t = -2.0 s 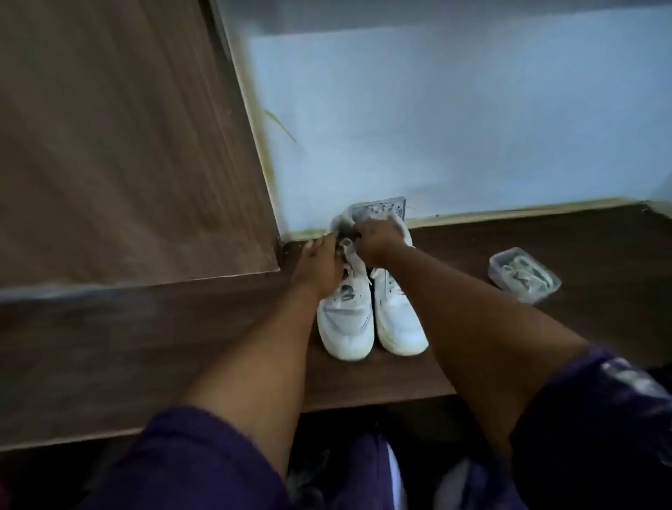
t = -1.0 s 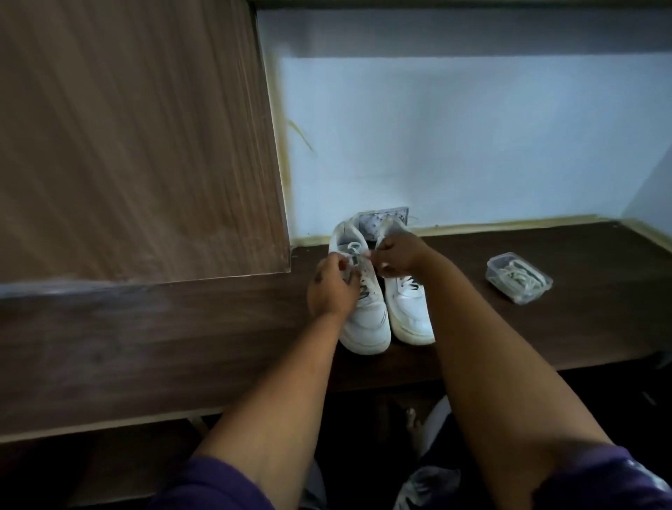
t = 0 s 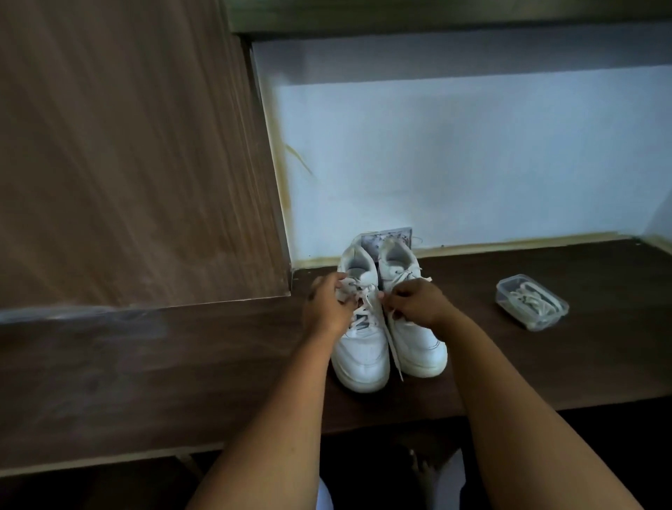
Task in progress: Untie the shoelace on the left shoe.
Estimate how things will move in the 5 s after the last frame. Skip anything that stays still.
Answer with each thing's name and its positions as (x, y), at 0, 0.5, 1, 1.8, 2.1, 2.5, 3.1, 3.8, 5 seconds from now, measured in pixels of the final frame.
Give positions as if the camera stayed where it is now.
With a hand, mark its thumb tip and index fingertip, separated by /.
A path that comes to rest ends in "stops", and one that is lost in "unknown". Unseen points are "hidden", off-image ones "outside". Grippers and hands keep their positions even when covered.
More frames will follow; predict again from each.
white shoelace: (363, 305) (357, 294) (343, 282) (357, 311) (354, 299) (355, 301) (360, 325) (360, 322) (359, 303)
left hand: (354, 294)/(345, 275) (353, 272)/(355, 278) (292, 242)/(293, 248) (345, 293)/(352, 288) (299, 251)/(305, 252) (294, 284)/(282, 293) (347, 282)/(351, 275) (343, 291)/(338, 289) (342, 286)/(337, 284)
right hand: (379, 297)/(388, 310) (368, 283)/(364, 279) (358, 288)/(355, 279) (373, 284)/(372, 284) (382, 290)/(376, 297) (402, 303)/(398, 318) (359, 291)/(351, 273) (354, 286)/(349, 279) (384, 244)/(372, 252)

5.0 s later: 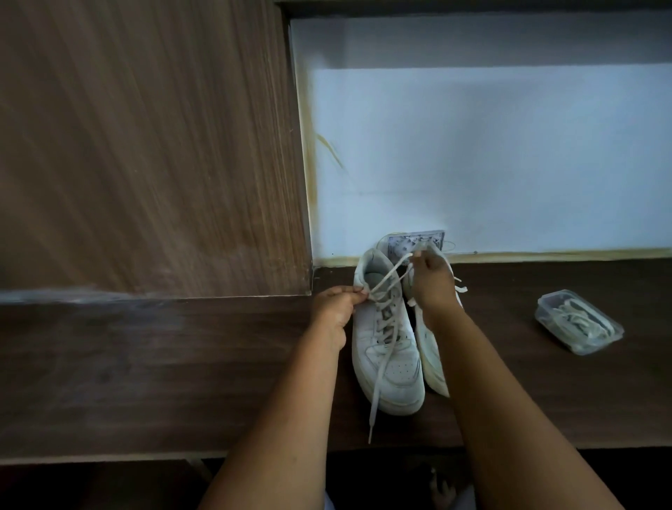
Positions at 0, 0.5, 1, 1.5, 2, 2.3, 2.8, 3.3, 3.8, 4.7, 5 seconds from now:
white sneaker: (384, 335) (385, 337) (386, 337) (387, 336) (387, 337) (387, 340) (379, 342) (372, 337) stops
white shoelace: (387, 310) (387, 327) (390, 313) (389, 311) (389, 317) (389, 323) (377, 319) (363, 291) (359, 305) (368, 311) (374, 305)
left hand: (371, 291)/(365, 288) (370, 292)/(366, 288) (374, 292)/(366, 275) (357, 269)/(365, 271) (371, 270)/(369, 262) (382, 289)/(383, 284) (364, 289)/(360, 289) (253, 217)/(260, 215) (367, 270)/(379, 240) (348, 278)/(350, 291) (351, 250)/(363, 277)
right hand: (420, 248)/(406, 256) (378, 287)/(379, 278) (418, 245)/(415, 251) (404, 252)/(393, 247) (394, 282)/(395, 276) (388, 283)/(406, 263) (376, 283)/(394, 265) (393, 283)/(400, 264) (342, 308)/(354, 278) (392, 266)/(387, 247) (402, 243)/(400, 252)

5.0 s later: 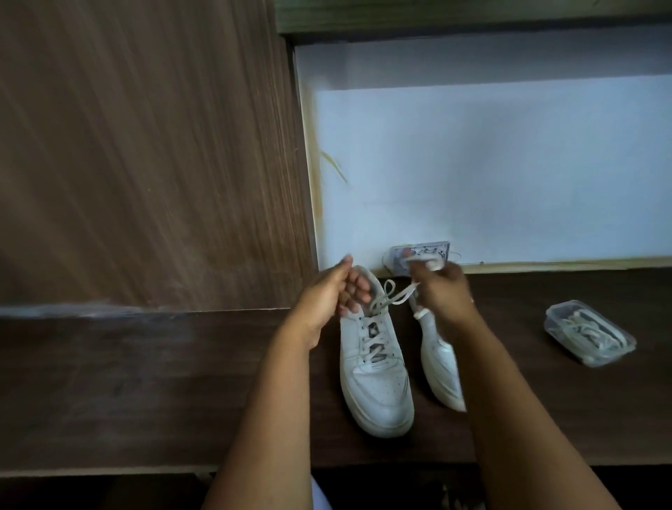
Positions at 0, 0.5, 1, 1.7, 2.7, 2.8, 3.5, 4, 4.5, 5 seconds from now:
white shoelace: (378, 318) (373, 344) (369, 350) (366, 348) (364, 347) (361, 347) (360, 352) (365, 352) (366, 346) (364, 339)
left hand: (355, 263)/(367, 290) (366, 319)/(359, 320) (355, 324)/(352, 323) (357, 315)/(354, 333) (364, 315)/(364, 329) (361, 313)/(354, 333) (340, 316)/(317, 326) (377, 321)/(357, 334) (364, 310)/(371, 317) (335, 293)/(326, 292)
right hand: (405, 255)/(403, 264) (378, 290)/(376, 290) (368, 302)/(359, 293) (362, 310)/(361, 314) (364, 307)/(360, 301) (366, 306)/(362, 298) (378, 295)/(384, 284) (375, 321)/(384, 329) (376, 317)/(382, 328) (377, 306)/(378, 316)

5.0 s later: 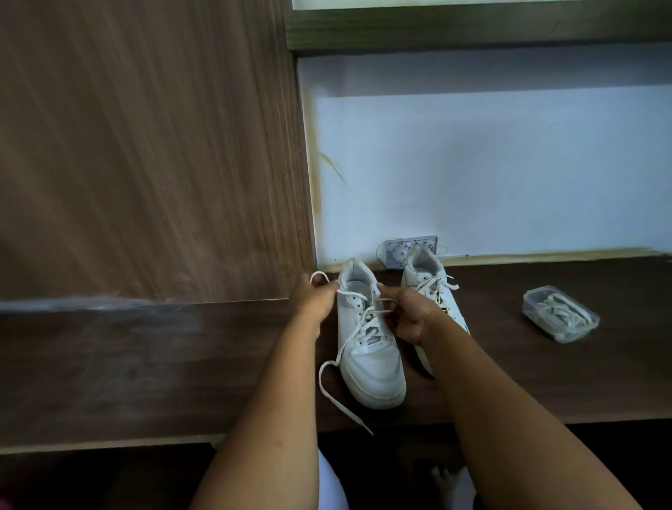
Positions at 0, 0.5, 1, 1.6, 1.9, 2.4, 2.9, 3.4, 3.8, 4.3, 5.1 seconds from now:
white sneaker: (369, 338) (376, 341) (377, 340) (378, 341) (376, 341) (378, 342) (375, 340) (377, 340) (381, 333) (386, 335) (368, 322)
white shoelace: (362, 321) (374, 319) (377, 318) (383, 334) (384, 334) (375, 334) (358, 333) (377, 320) (386, 313) (389, 320) (397, 296)
left hand: (335, 280)/(326, 280) (342, 289)/(340, 281) (351, 291)/(350, 282) (381, 302)/(383, 310) (355, 297)/(355, 326) (361, 315)/(365, 322) (333, 291)/(304, 300) (352, 302)/(354, 312) (355, 300)/(357, 311) (356, 292)/(353, 305) (348, 289)/(341, 287)
right hand: (374, 291)/(375, 299) (408, 266)/(398, 277) (408, 269)/(403, 269) (387, 290)/(379, 288) (408, 310)/(437, 333) (377, 311)/(368, 308) (374, 321)/(365, 316) (400, 290)/(404, 302) (415, 241)/(421, 255) (407, 259)/(401, 273) (417, 240)/(405, 215)

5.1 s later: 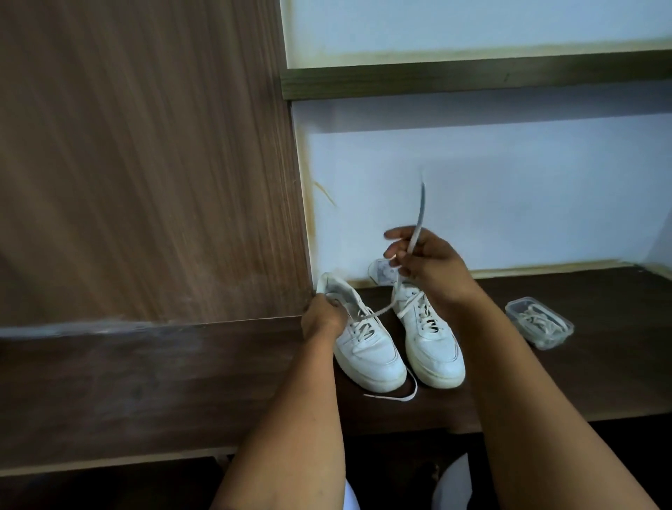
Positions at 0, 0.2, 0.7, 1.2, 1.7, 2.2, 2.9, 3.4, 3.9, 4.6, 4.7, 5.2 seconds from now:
white shoelace: (386, 309) (367, 328) (364, 335) (362, 329) (339, 318) (345, 350) (349, 337) (356, 336) (362, 337) (354, 341) (354, 340) (348, 329)
left hand: (342, 304)/(335, 303) (383, 318)/(386, 292) (352, 301)/(356, 294) (344, 291)/(344, 292) (301, 226)/(286, 213) (362, 255)/(371, 254) (360, 301)/(365, 309) (348, 327)/(340, 331) (351, 327)/(350, 327) (350, 321)/(349, 320) (344, 324)/(339, 321) (331, 291)/(334, 299)
right hand: (400, 257)/(388, 236) (369, 290)/(346, 270) (352, 295)/(367, 305) (363, 291)/(371, 306) (363, 302)/(366, 312) (351, 332)/(341, 310) (361, 320)/(355, 318) (357, 333)/(375, 329) (398, 288)/(395, 287) (357, 333)/(370, 313) (356, 336)/(371, 314) (359, 336)/(372, 306)

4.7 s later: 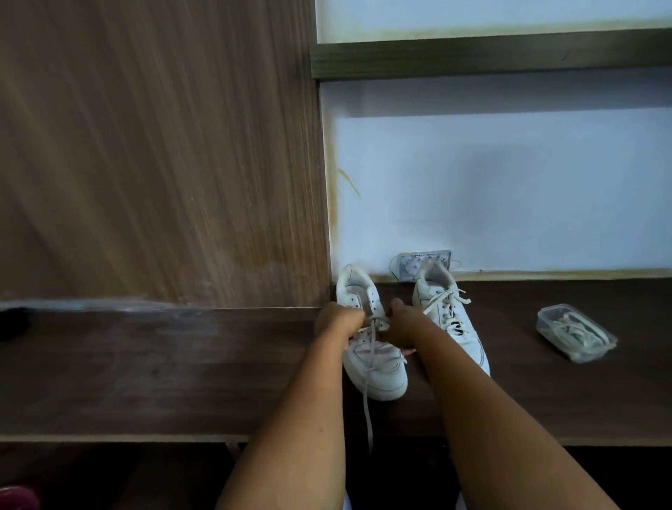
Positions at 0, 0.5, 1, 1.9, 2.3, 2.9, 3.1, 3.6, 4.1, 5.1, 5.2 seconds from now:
white shoelace: (372, 336) (367, 325) (372, 334) (358, 332) (365, 338) (361, 344) (369, 340) (363, 340) (371, 335) stops
left hand: (363, 320)/(358, 316) (351, 285)/(354, 293) (367, 322)/(353, 321) (344, 320)/(333, 330) (360, 322)/(354, 328) (321, 326)/(312, 322) (367, 308)/(372, 308) (367, 312)/(359, 316) (349, 283)/(338, 273) (373, 308)/(376, 312) (376, 305)/(381, 313)
right hand: (375, 333)/(391, 310) (377, 333)/(393, 303) (392, 304)/(393, 298) (378, 317)/(362, 309) (387, 316)/(367, 307) (392, 310)/(371, 312) (383, 305)/(387, 301) (372, 310)/(385, 306) (387, 312)/(381, 315) (386, 315)/(388, 305) (382, 321)/(392, 320)

